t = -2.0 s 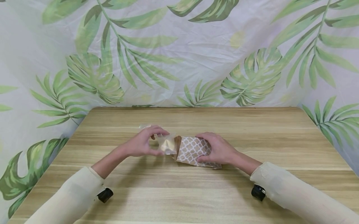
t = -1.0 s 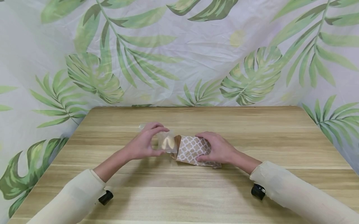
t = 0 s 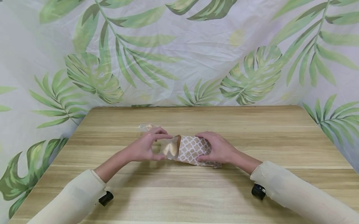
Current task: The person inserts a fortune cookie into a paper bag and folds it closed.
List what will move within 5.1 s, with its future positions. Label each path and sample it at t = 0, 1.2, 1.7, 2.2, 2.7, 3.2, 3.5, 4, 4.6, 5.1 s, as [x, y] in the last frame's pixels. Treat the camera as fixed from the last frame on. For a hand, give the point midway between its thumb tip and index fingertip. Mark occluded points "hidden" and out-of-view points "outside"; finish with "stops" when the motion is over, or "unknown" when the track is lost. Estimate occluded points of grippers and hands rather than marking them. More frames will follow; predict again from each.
left hand: [163, 147] [172, 147] [168, 147] [173, 149] [170, 146] [166, 146] [166, 146] [169, 147] [171, 146] [173, 146]

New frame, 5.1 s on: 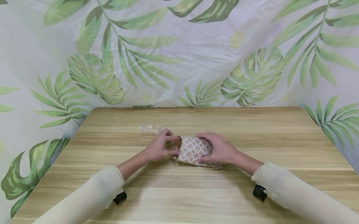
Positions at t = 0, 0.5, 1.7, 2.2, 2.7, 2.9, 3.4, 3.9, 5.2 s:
wrapped fortune cookie: [150, 129] [150, 129] [150, 129] [150, 129] [150, 129] [150, 130] [152, 131] [153, 132] [160, 135]
left hand: [174, 146] [174, 147] [156, 137] [152, 133] [148, 128] [149, 128] [151, 132] [150, 130] [151, 135]

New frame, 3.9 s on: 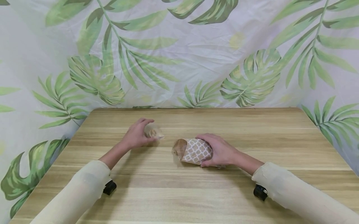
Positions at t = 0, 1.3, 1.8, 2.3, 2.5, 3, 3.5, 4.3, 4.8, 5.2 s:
wrapped fortune cookie: [153, 133] [160, 135] [163, 136] [167, 138] [169, 140] [172, 144] [174, 147] [175, 150] [177, 149] [179, 149]
left hand: [149, 130] [151, 135] [154, 135] [158, 137] [159, 139] [162, 143] [165, 148] [166, 150] [167, 149] [170, 149]

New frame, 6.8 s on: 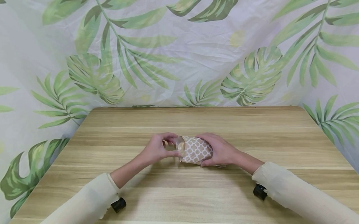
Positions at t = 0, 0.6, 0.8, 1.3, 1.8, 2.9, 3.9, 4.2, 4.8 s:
left hand: [173, 146] [172, 143] [169, 143] [171, 145] [174, 143] [179, 145] [169, 152] [167, 146] [169, 145]
right hand: [191, 150] [191, 150] [191, 150] [191, 150] [191, 150] [191, 149] [193, 148] [194, 147] [196, 143]

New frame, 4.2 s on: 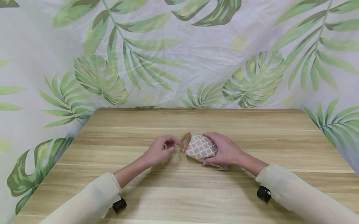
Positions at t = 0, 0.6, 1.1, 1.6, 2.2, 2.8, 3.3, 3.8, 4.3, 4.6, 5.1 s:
patterned paper bag: [203, 149] [205, 152] [204, 152] [203, 152] [201, 150] [199, 141] stops
wrapped fortune cookie: hidden hidden hidden hidden hidden [198, 132] [199, 133] [199, 135] [199, 138] stops
left hand: [170, 146] [172, 145] [177, 144] [181, 142] [185, 139] [187, 135] [183, 135] [184, 138] [185, 142] stops
right hand: [196, 147] [199, 144] [201, 140] [202, 139] [201, 136] [201, 135] [204, 132] [203, 135] [201, 138] [201, 138] [201, 133]

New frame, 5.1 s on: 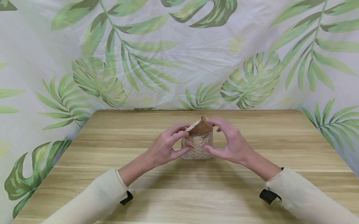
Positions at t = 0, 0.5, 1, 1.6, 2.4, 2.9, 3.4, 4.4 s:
patterned paper bag: [197, 142] [197, 143] [199, 142] [199, 143] [199, 143] [199, 144] [199, 145] [200, 151]
left hand: [183, 142] [187, 132] [188, 130] [188, 128] [191, 131] [191, 130] stops
right hand: [199, 133] [199, 130] [199, 128] [199, 127] [199, 128] [199, 126] [201, 127] [203, 125]

